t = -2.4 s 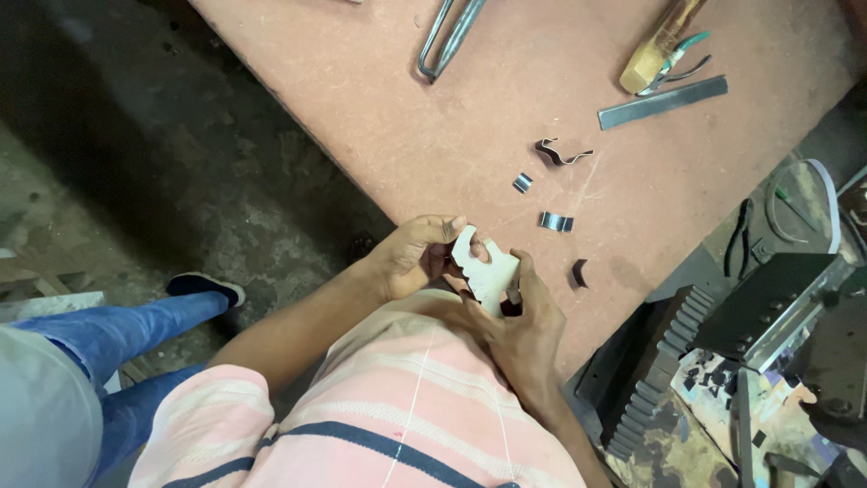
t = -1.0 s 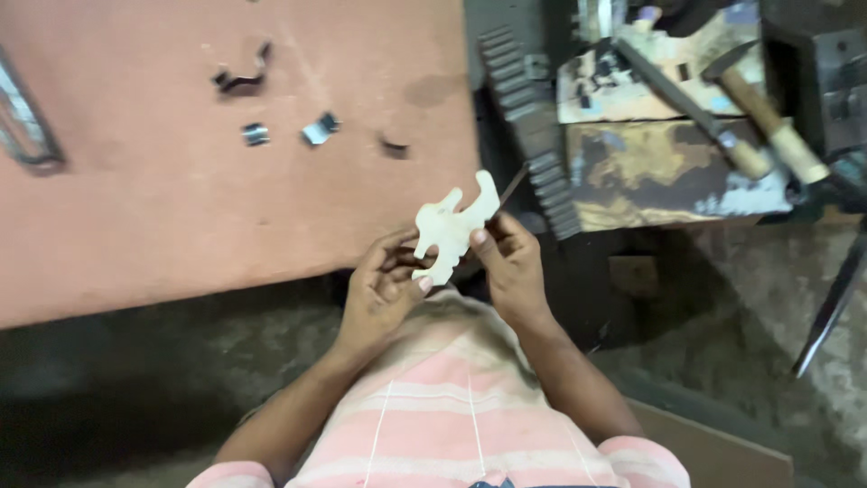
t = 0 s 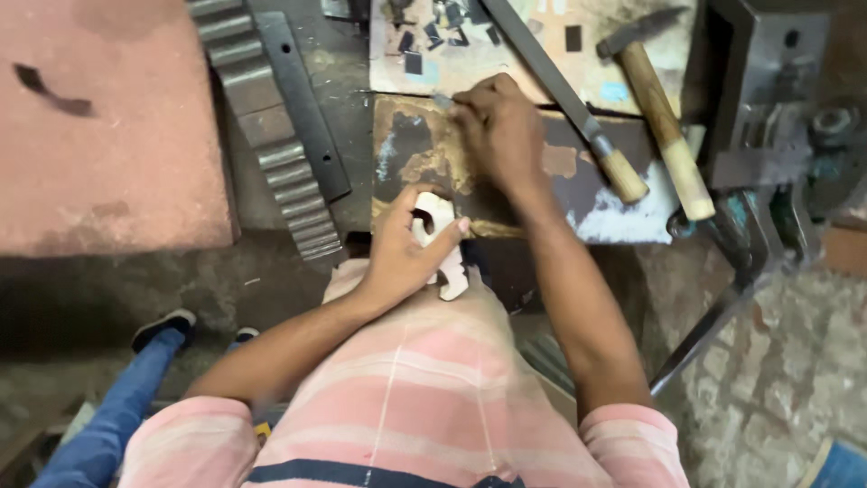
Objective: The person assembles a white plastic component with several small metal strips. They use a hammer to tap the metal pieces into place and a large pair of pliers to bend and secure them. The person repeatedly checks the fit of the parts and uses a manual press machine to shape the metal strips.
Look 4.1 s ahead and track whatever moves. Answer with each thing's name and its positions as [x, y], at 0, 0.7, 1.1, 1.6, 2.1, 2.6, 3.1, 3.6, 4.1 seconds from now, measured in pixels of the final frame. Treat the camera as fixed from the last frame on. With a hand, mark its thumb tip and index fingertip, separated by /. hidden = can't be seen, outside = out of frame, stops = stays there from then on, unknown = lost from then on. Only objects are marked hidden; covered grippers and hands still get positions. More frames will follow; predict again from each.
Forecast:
white plastic cut-out component: [442, 244] [469, 213] [471, 214] [467, 215] [448, 213] [418, 215] [416, 174] stops
long crimped steel strip: hidden [472, 182] [477, 186] [481, 200] [461, 201] [568, 187] [631, 182] [802, 100] [759, 103]
small flat blue-grey blade: [444, 100] [498, 162] [501, 166] [520, 146] [493, 156] stops
steel lever handle of manual press: [698, 339] [698, 339] [698, 339] [698, 339] [698, 339] [698, 339] [698, 339] [695, 337] [672, 397]
left hand: [463, 225]/[446, 197] [485, 198]/[458, 166] [484, 202]/[460, 172] [484, 213]/[464, 171] [462, 220]/[444, 151] [456, 208]/[420, 136] [639, 209]/[630, 179] [791, 102]/[801, 82] [744, 102]/[754, 88]
right hand: [455, 109]/[459, 98] [490, 172]/[491, 160] [489, 181]/[497, 170] [497, 169]/[506, 164] [470, 248]/[469, 238] [549, 213]/[545, 212] [603, 210]/[601, 204] [679, 352]/[708, 347] [662, 419]/[681, 426]

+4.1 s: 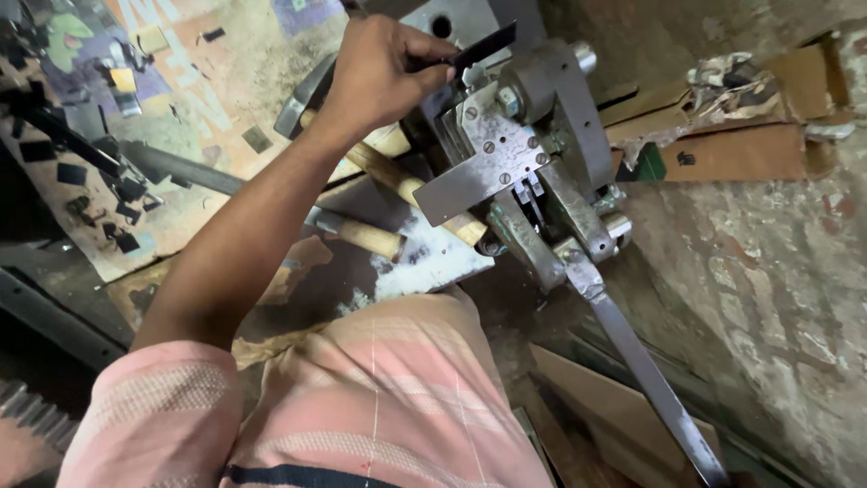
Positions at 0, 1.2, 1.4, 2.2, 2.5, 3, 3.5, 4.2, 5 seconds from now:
white plastic cut-out component: [181, 323] [181, 323] [181, 323] [181, 323] [171, 337] [137, 338] [198, 309] [226, 292] [251, 275]
long crimped steel strip: [467, 57] [450, 81] [449, 81] [336, 274] [255, 284] [178, 293] stops
steel lever handle of manual press: [650, 380] [634, 352] [615, 332] [481, 357] stops
left hand: [446, 69]/[449, 44] [436, 65]/[445, 60] [427, 77]/[445, 70] [236, 318]/[219, 290] [147, 320]/[127, 296] [92, 371]/[96, 352] [147, 339]/[138, 317] [149, 335]/[145, 312] [172, 327]/[155, 307]
right hand: [638, 414]/[665, 416] [653, 406]/[670, 422] [620, 378]/[645, 394] [342, 308]/[347, 295] [263, 326]/[268, 316] [219, 279]/[207, 267] [211, 268]/[201, 259] [215, 270]/[211, 260] [212, 268]/[200, 258]

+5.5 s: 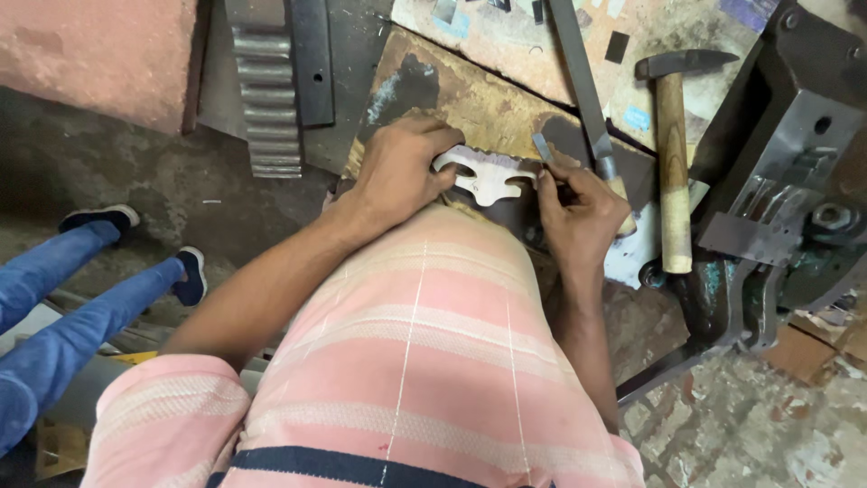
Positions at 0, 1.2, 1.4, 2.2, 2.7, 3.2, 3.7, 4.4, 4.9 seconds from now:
white plastic cut-out component: [488, 175] [469, 156] stops
long crimped steel strip: [490, 153] [474, 163] [409, 129] [105, 43] [136, 41] [131, 39] [143, 37] [99, 19] [205, 61]
wooden-handled hammer: [673, 163] [673, 163] [644, 135] [425, 220] [340, 271] [344, 261] [329, 290] [429, 262] [625, 68]
left hand: [451, 171]/[459, 138] [451, 176]/[457, 160] [387, 156]/[389, 129] [119, 57]/outside [159, 63]/outside [153, 61]/outside [156, 55]/outside [121, 33]/outside [224, 78]/outside
right hand: [546, 171]/[554, 161] [487, 175]/[475, 164] [571, 163]/[573, 139] [302, 223]/[300, 217] [141, 286]/[189, 267] [157, 264]/[200, 273] [94, 288]/[158, 275] [313, 249]/[315, 259] [576, 88]/[598, 59]

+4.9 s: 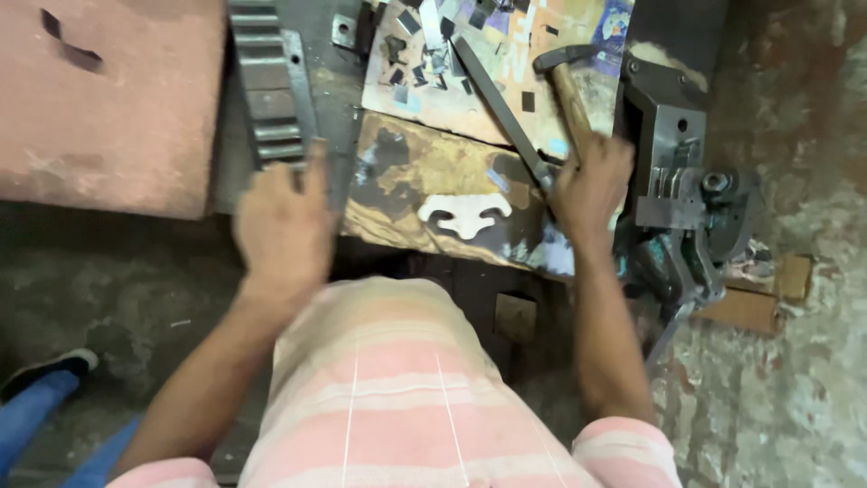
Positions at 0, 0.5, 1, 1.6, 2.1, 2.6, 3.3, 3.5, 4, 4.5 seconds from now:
white plastic cut-out component: [465, 213] [465, 213] [465, 213] [465, 213] [465, 213] [465, 213] [477, 230] [475, 228] [478, 233] [474, 240]
long crimped steel strip: [336, 197] [413, 209] [431, 174] [440, 162] [454, 153] [440, 146] [501, 212] stops
wooden-handled hammer: [578, 129] [603, 131] stops
flat file with wooden handle: [509, 125] [479, 137] [390, 98] stops
left hand: [331, 205]/[321, 140] [391, 233]/[394, 207] [402, 189]/[414, 160] [406, 190]/[414, 159] [415, 185]/[427, 148] [451, 175]/[464, 149] [490, 240]/[472, 203] [478, 230]/[469, 202] [482, 226]/[475, 197] [468, 219]/[478, 200]
right hand: [572, 155]/[584, 133] [484, 163]/[476, 151] [494, 50]/[507, 24] outside outside [544, 105]/[542, 81] [550, 212]/[550, 200] [542, 209]/[543, 195] [540, 216]/[538, 206] [537, 221]/[540, 213]

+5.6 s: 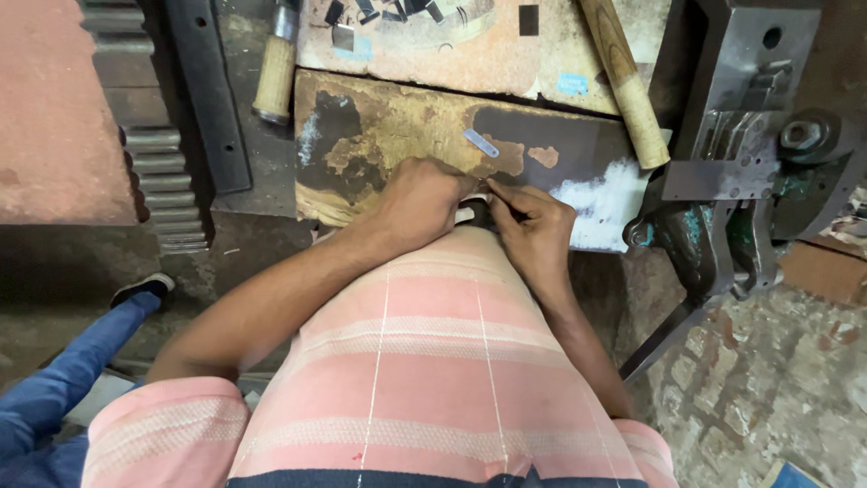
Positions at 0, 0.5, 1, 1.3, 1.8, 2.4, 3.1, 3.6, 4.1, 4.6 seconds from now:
white plastic cut-out component: [467, 207] [459, 203] [445, 189] [442, 187] [442, 185] [454, 188] [464, 195] [443, 190] [458, 202] [452, 193]
long crimped steel strip: [480, 188] [472, 179] [430, 170] [422, 170] [419, 166] [428, 169] [442, 183] [425, 168] [440, 195] [439, 177]
small flat blue-grey blade: [481, 142] [481, 142] [481, 142] [481, 142] [481, 142] [481, 142] [480, 181] [413, 172] [517, 123] [496, 44]
left hand: [458, 199]/[470, 194] [443, 191]/[453, 187] [422, 231]/[401, 147] [423, 209]/[412, 166] [420, 209]/[413, 164] [411, 190]/[416, 167] [411, 194]/[414, 170] [405, 189]/[403, 165] [404, 196]/[401, 165] [411, 195]/[407, 170]
right hand: [494, 195]/[493, 175] [490, 198]/[495, 178] [447, 241]/[454, 158] [436, 228]/[425, 167] [434, 224]/[428, 161] [420, 229]/[437, 173] [453, 187]/[447, 167] [398, 202]/[390, 199] [462, 146]/[471, 154] [422, 189]/[433, 168]

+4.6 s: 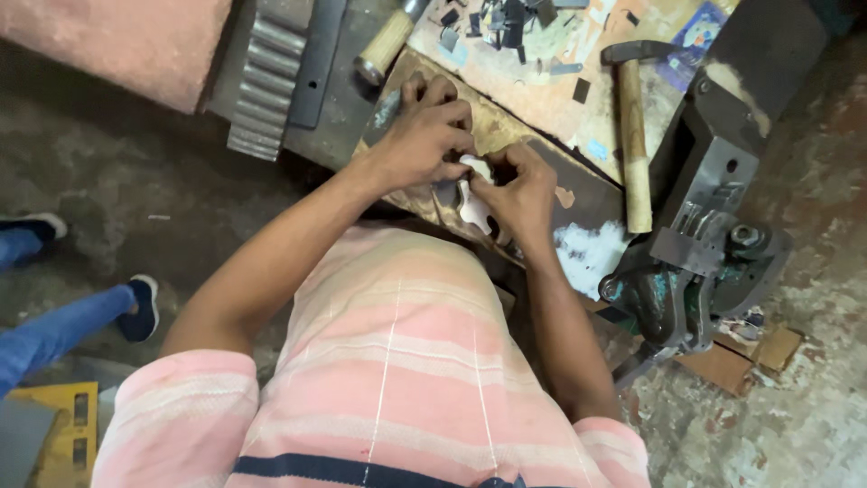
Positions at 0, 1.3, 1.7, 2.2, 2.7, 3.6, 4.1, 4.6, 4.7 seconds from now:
white plastic cut-out component: [475, 197] [490, 200] [492, 210] stops
long crimped steel strip: [494, 169] [554, 187] [664, 194] [680, 257] [712, 246] [709, 227] [701, 233] [728, 334] [665, 331]
steel lever handle of manual press: [633, 366] [633, 366] [633, 366] [528, 443] [535, 461] [551, 430] [544, 440] [779, 442] [779, 442]
left hand: [465, 177]/[469, 156] [518, 193]/[509, 145] [677, 196]/[667, 181] [689, 243]/[711, 236] [698, 243]/[719, 239] [706, 215]/[721, 225] [696, 216]/[710, 230] [717, 343]/[727, 326] [678, 346]/[677, 327]
right hand: [477, 175]/[492, 161] [548, 205]/[555, 207] [646, 348]/[655, 351] [505, 471]/outside [511, 461]/[514, 479] [516, 468]/outside [505, 453]/[510, 471] [638, 401]/[660, 397] [620, 341]/[647, 335]

